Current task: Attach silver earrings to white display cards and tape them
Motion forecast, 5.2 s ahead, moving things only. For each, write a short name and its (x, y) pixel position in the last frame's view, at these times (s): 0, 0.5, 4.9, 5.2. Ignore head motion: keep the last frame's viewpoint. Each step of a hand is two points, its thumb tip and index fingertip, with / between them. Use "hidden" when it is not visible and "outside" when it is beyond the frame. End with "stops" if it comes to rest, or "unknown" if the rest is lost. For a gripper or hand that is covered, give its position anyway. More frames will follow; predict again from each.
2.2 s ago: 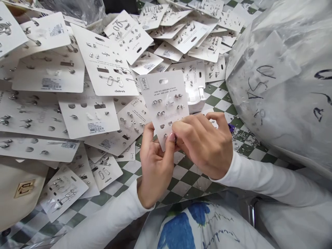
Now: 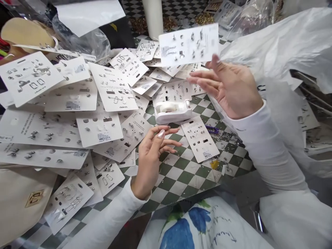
white card with silver earrings: (189, 45) (187, 52) stops
white card with small silver hoop earrings: (199, 138) (198, 140) hidden (316, 136)
left hand: (165, 129)/(169, 130) (178, 135)/(176, 134) (197, 137)/(193, 136) (186, 126)/(200, 137)
right hand: (208, 62)/(204, 71) (196, 121)/(202, 123) unknown

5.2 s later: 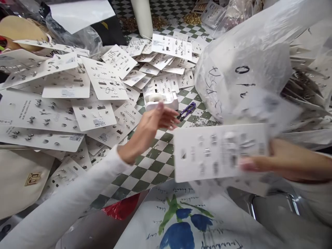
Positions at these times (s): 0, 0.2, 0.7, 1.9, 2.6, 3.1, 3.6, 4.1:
white card with small silver hoop earrings: (270, 111) (195, 121) (183, 111) (165, 140) stops
long white card with chain-link earrings: (222, 152) (168, 145) (152, 143) (110, 86) stops
bunch of white earring cards: (241, 185) (181, 163) (162, 154) (151, 156) stops
left hand: (168, 108)/(184, 121) (161, 142)/(166, 143) (149, 148)/(145, 138) (153, 109)/(154, 98) (161, 107)/(163, 91) (159, 106)/(169, 89) (157, 109)/(171, 93) (158, 107)/(171, 92)
right hand: (219, 163)/(207, 151) (180, 157)/(172, 147) (192, 104)/(189, 107) (173, 92)/(173, 92) (169, 91)/(172, 94) (173, 91)/(176, 92) (176, 89)/(182, 82) (179, 95)/(182, 86)

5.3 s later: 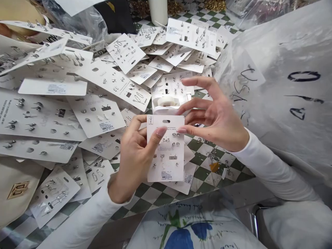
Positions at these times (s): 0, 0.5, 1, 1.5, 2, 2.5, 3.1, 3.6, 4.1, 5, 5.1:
white card with small silver hoop earrings: hidden (168, 134) (174, 148) (173, 149) (172, 149) (171, 151) (172, 152) (174, 154) (174, 153) (172, 150) (172, 150)
right hand: (181, 135)/(185, 83) (187, 112)/(207, 65) (183, 131)/(184, 132) (180, 134)/(181, 139) (177, 137)/(175, 145) (182, 136)/(174, 144) (178, 136)/(172, 136) (181, 133)/(181, 129) (182, 135)/(178, 141) (178, 137)/(173, 145) (177, 134)/(179, 138)

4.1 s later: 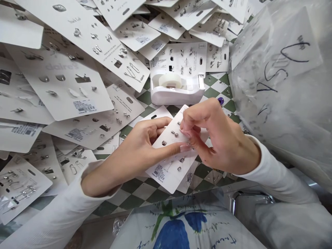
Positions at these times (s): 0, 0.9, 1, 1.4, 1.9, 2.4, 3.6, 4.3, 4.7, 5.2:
white card with small silver hoop earrings: (176, 149) (173, 145) (173, 145) (172, 143) (172, 143) (173, 144) (176, 145) (174, 148) stops
left hand: (187, 150)/(187, 142) (186, 144)/(170, 148) (186, 144)/(176, 145) (188, 143)/(185, 135) (190, 143)/(186, 131) (189, 142)/(186, 132) (189, 156)/(189, 136) (192, 148)/(197, 132) (192, 147)/(191, 141) (194, 142)/(184, 145)
right hand: (190, 129)/(188, 138) (185, 131)/(179, 142) (185, 127)/(188, 132) (183, 132)/(193, 138) (183, 131)/(190, 135) (187, 131)/(190, 136) (190, 128)/(195, 133) (190, 130)/(195, 137) (189, 131)/(195, 138) (189, 135)/(197, 143)

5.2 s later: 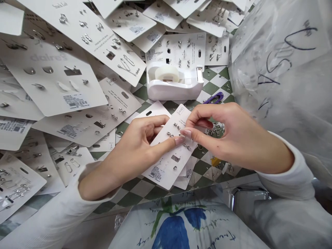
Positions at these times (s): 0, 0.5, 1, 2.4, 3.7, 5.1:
white card with small silver hoop earrings: (172, 147) (172, 147) (173, 148) (175, 147) (175, 154) (170, 153)
left hand: (192, 138)/(182, 141) (194, 139)/(183, 140) (193, 143)/(179, 146) (187, 145)/(178, 142) (193, 154)/(185, 147) (189, 153)/(180, 156)
right hand: (187, 131)/(195, 139) (187, 132)/(193, 141) (184, 132)/(190, 142) (186, 128)/(193, 129) (180, 148)/(170, 124) (178, 141)/(154, 111)

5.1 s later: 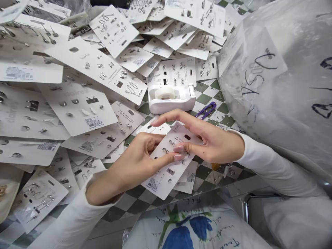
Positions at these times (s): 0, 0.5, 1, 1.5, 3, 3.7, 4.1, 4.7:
white card with small silver hoop earrings: (171, 159) (172, 144) (162, 132) (166, 133) (128, 110) (162, 112) (162, 109) (166, 112)
left hand: (187, 158)/(180, 161) (184, 146)/(169, 153) (169, 131)/(182, 116) (171, 131)/(174, 130) (125, 100)/(130, 103) (171, 125)/(166, 106) (180, 134)/(171, 115) (183, 135)/(178, 122)
right hand: (176, 149)/(154, 127) (181, 83)/(184, 87) (187, 84)/(187, 89) (198, 82)/(197, 91) (191, 92)/(193, 85) (180, 109)/(178, 111) (182, 120)/(172, 114) (182, 129)/(179, 117)

